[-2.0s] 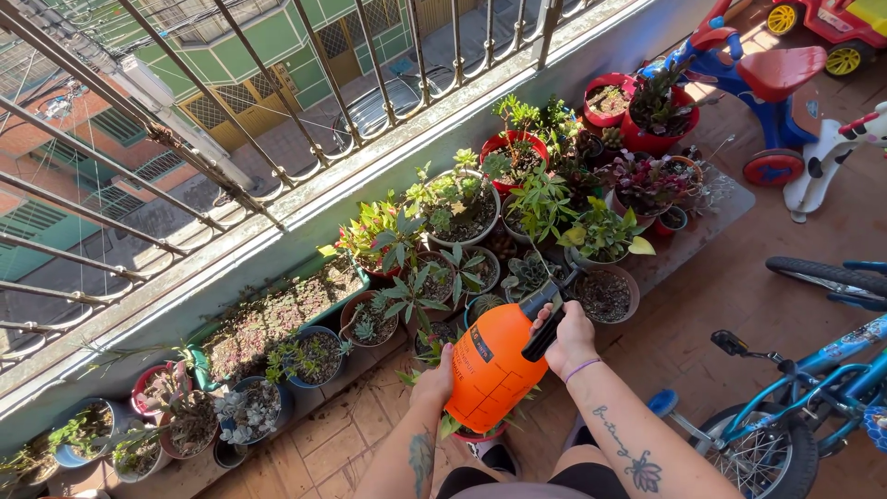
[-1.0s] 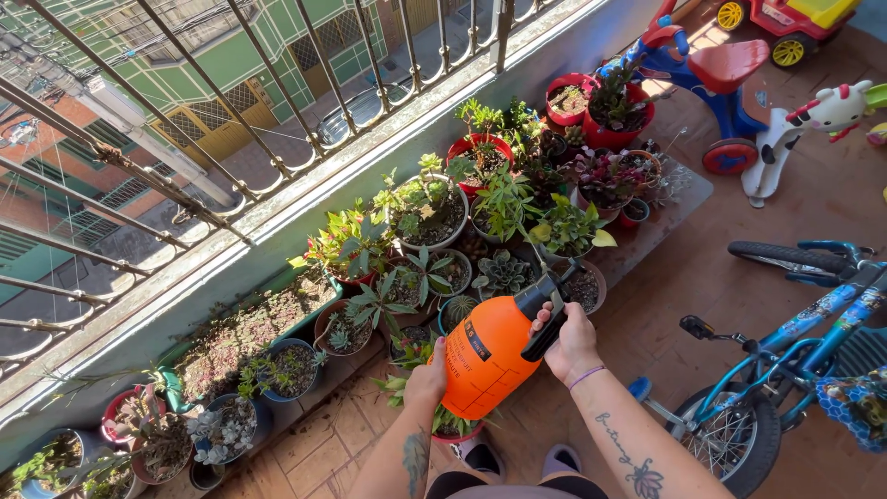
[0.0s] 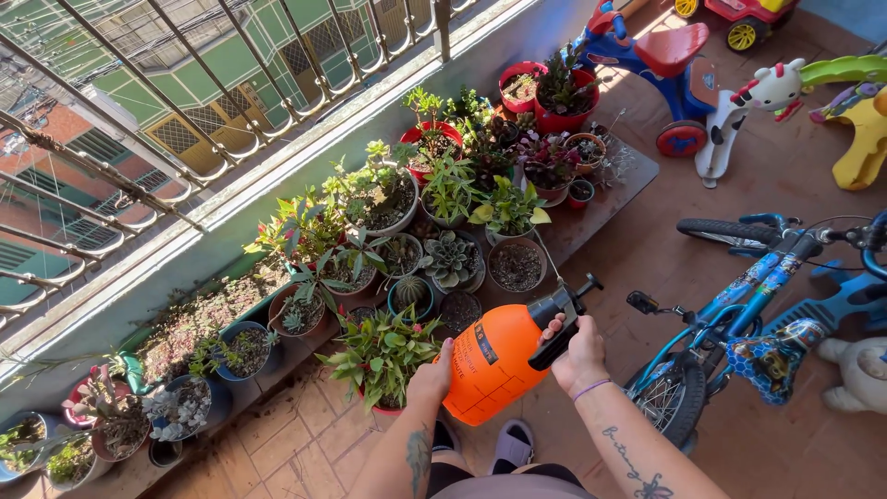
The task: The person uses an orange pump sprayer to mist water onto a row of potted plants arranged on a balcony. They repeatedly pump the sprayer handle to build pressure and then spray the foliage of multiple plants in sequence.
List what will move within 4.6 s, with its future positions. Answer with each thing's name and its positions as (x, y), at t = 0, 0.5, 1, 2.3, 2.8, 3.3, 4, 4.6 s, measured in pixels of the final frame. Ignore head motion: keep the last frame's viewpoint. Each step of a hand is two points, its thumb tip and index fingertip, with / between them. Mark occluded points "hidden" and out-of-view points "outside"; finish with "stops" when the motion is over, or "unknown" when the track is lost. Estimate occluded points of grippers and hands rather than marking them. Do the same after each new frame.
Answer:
orange pump sprayer: (502, 358) (508, 367) (505, 376) (495, 380) (490, 381) (490, 364) (440, 324) (433, 303)
left hand: (447, 336)/(444, 380) (460, 346)/(444, 387) (454, 360)/(439, 400) (444, 367)/(434, 407) (435, 371)/(429, 412) (438, 352)/(432, 394) (395, 299)/(385, 342) (392, 272)/(382, 312)
right hand: (573, 320)/(562, 318) (577, 321)/(562, 322) (573, 324)/(557, 326) (560, 324)/(546, 325) (552, 322)/(536, 325) (556, 308)/(540, 311) (513, 285)/(498, 284) (510, 279)/(495, 275)

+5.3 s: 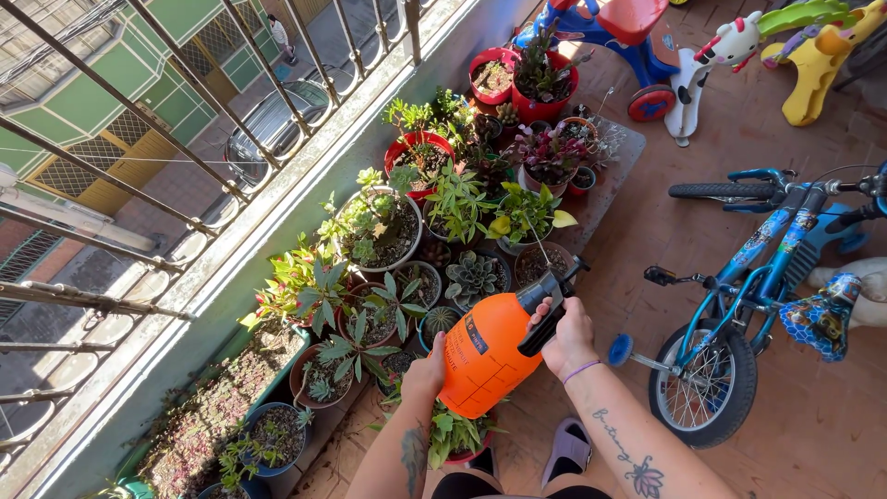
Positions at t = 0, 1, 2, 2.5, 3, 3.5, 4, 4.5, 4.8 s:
orange pump sprayer: (493, 349) (484, 345) (490, 347) (505, 339) (512, 343) (514, 343) (523, 347) (513, 358) (509, 364)
left hand: (444, 329)/(435, 371) (436, 325)/(429, 370) (441, 326)/(433, 370) (461, 316)/(444, 357) (466, 316)/(449, 358) (469, 316)/(451, 355) (477, 318)/(458, 356) (467, 331)/(450, 370) (463, 339)/(447, 377)
right hand: (563, 302)/(549, 304) (546, 287)/(532, 290) (556, 292)/(541, 296) (579, 289)/(563, 292) (588, 297)/(573, 299) (593, 300)/(577, 300) (603, 306)/(587, 307) (592, 311)/(575, 312) (588, 317)/(571, 318)

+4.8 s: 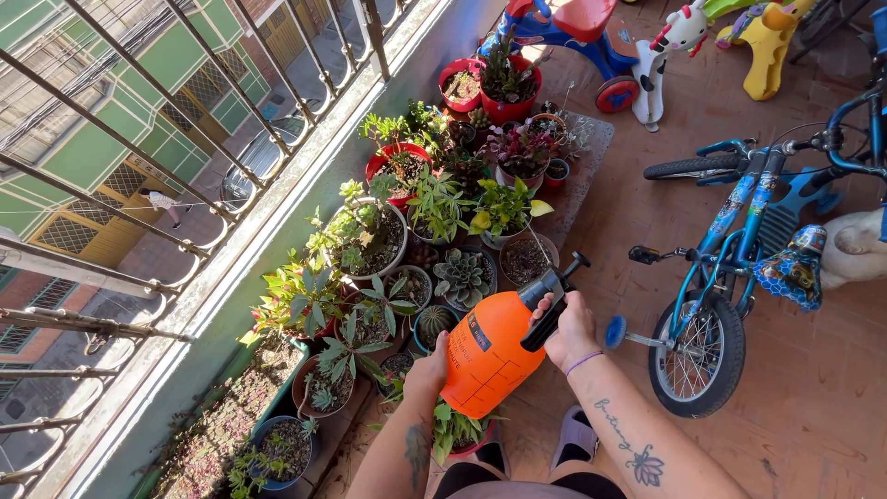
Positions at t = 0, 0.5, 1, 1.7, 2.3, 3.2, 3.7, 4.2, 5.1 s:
orange pump sprayer: (496, 348) (494, 357) (490, 351) (494, 334) (484, 338) (482, 348) (493, 360) (519, 392) (551, 427)
left hand: (449, 327)/(441, 369) (446, 337)/(435, 379) (443, 332)/(434, 373) (446, 315)/(437, 358) (434, 321)/(429, 364) (432, 331)/(429, 374) (447, 338)/(432, 378) (465, 365)/(460, 413) (498, 420)/(486, 460)
right hand: (566, 295)/(550, 297) (562, 304)/(547, 307) (560, 297)/(545, 300) (563, 280)/(548, 284) (548, 279)/(533, 282) (542, 289)/(529, 292) (562, 313)/(548, 315) (593, 352)/(581, 349) (606, 357)/(590, 364)

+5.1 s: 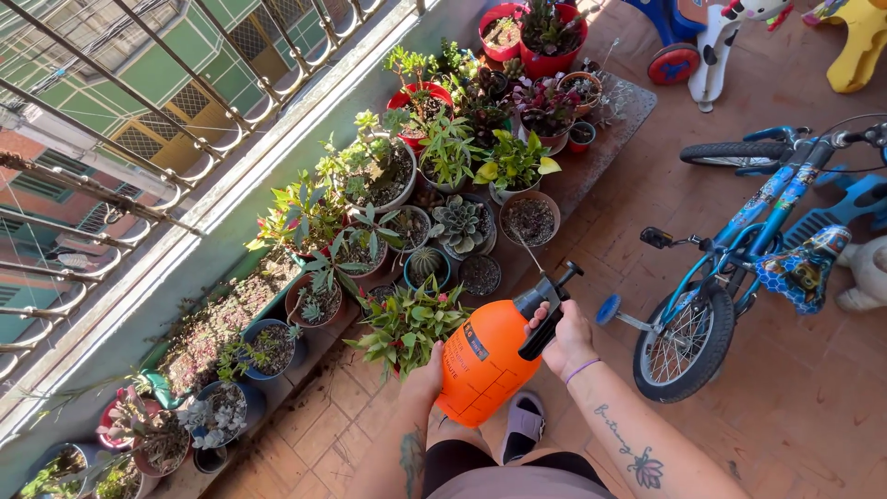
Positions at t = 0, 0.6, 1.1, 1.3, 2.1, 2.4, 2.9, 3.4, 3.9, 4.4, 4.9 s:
orange pump sprayer: (493, 356) (520, 352) (510, 359) (511, 354) (505, 368) (510, 355) (531, 365) (523, 383) (519, 364) (468, 376) (428, 383)
left hand: (443, 338)/(432, 376) (473, 330)/(457, 365) (465, 340)/(451, 380) (468, 337)/(455, 378) (463, 353)/(444, 397) (460, 342)/(447, 380) (480, 348)/(462, 381) (477, 371)/(459, 411) (467, 351)/(454, 384) (416, 357)/(407, 391) (371, 368)/(372, 404)
right hand: (561, 304)/(544, 306) (596, 304)/(579, 304) (580, 306)/(565, 308) (584, 303)/(569, 305) (569, 308)/(554, 312) (577, 297)/(562, 301) (605, 313)/(590, 316) (587, 319)/(572, 324) (591, 308)/(576, 312) (545, 329)/(529, 331) (505, 332)/(487, 334)

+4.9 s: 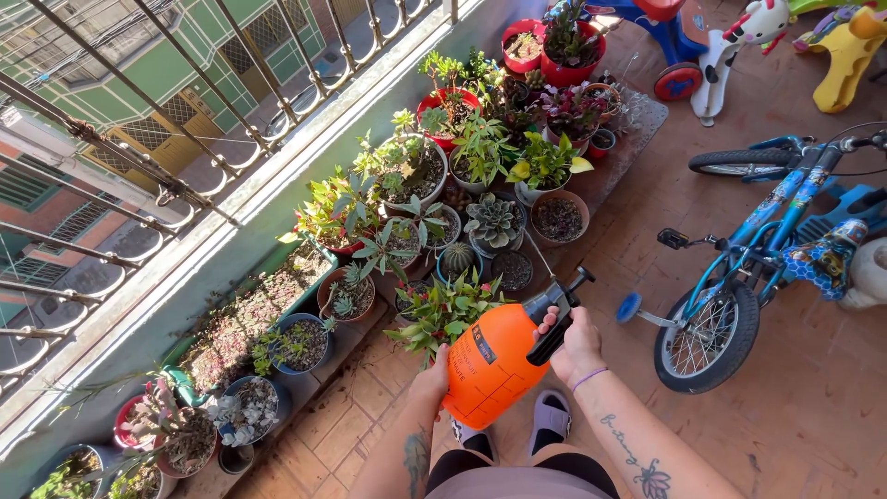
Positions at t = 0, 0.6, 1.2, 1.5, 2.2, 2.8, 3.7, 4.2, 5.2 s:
orange pump sprayer: (499, 359) (489, 362) (476, 363) (474, 366) (475, 367) (474, 370) (499, 353) (543, 340) (628, 292)
left hand: (450, 341)/(440, 382) (434, 346)/(433, 386) (430, 344)/(412, 384) (429, 347)/(412, 386) (430, 349)/(409, 389) (428, 351)/(410, 391) (456, 330)/(436, 371) (505, 331)/(486, 379) (609, 296)/(603, 347)
right hand: (569, 310)/(552, 312) (560, 311)/(543, 311) (553, 314)/(536, 323) (549, 312)/(527, 323) (550, 314)/(530, 325) (548, 317)/(529, 327) (573, 302)/(551, 311) (598, 277)/(583, 289) (643, 213)/(634, 226)

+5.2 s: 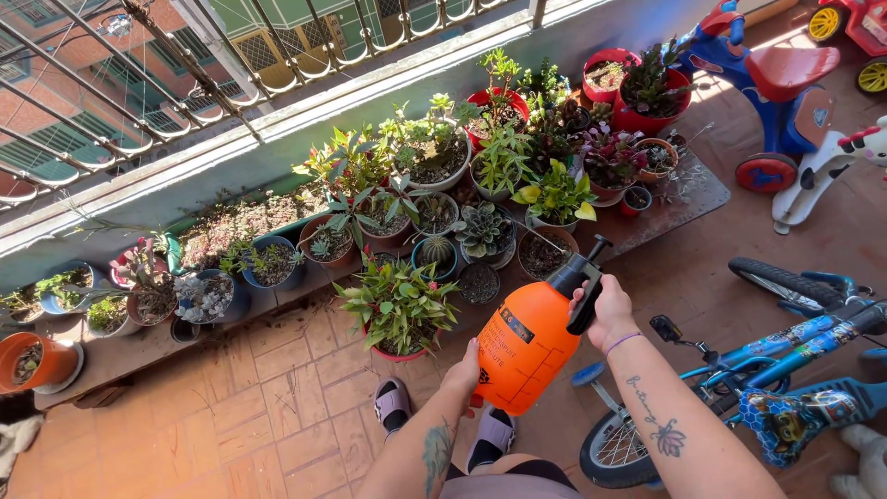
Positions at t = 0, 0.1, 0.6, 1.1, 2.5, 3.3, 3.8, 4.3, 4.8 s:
orange pump sprayer: (532, 341) (534, 342) (539, 340) (533, 340) (513, 349) (504, 356) (500, 361) (497, 370) (496, 379)
left hand: (490, 331)/(479, 378) (491, 332)/(479, 377) (497, 335)/(491, 381) (493, 337)/(487, 380) (465, 348)/(462, 394) (450, 362)/(453, 401) (444, 368)/(447, 407) (437, 375)/(450, 415) (437, 381)/(444, 420)
right hand: (600, 277)/(584, 285) (600, 275)/(584, 283) (601, 268)/(586, 276) (594, 266)/(580, 275) (573, 276)/(560, 284) (560, 284)/(547, 292) (554, 288)/(541, 296) (548, 302)/(539, 308) (551, 314)/(541, 319)

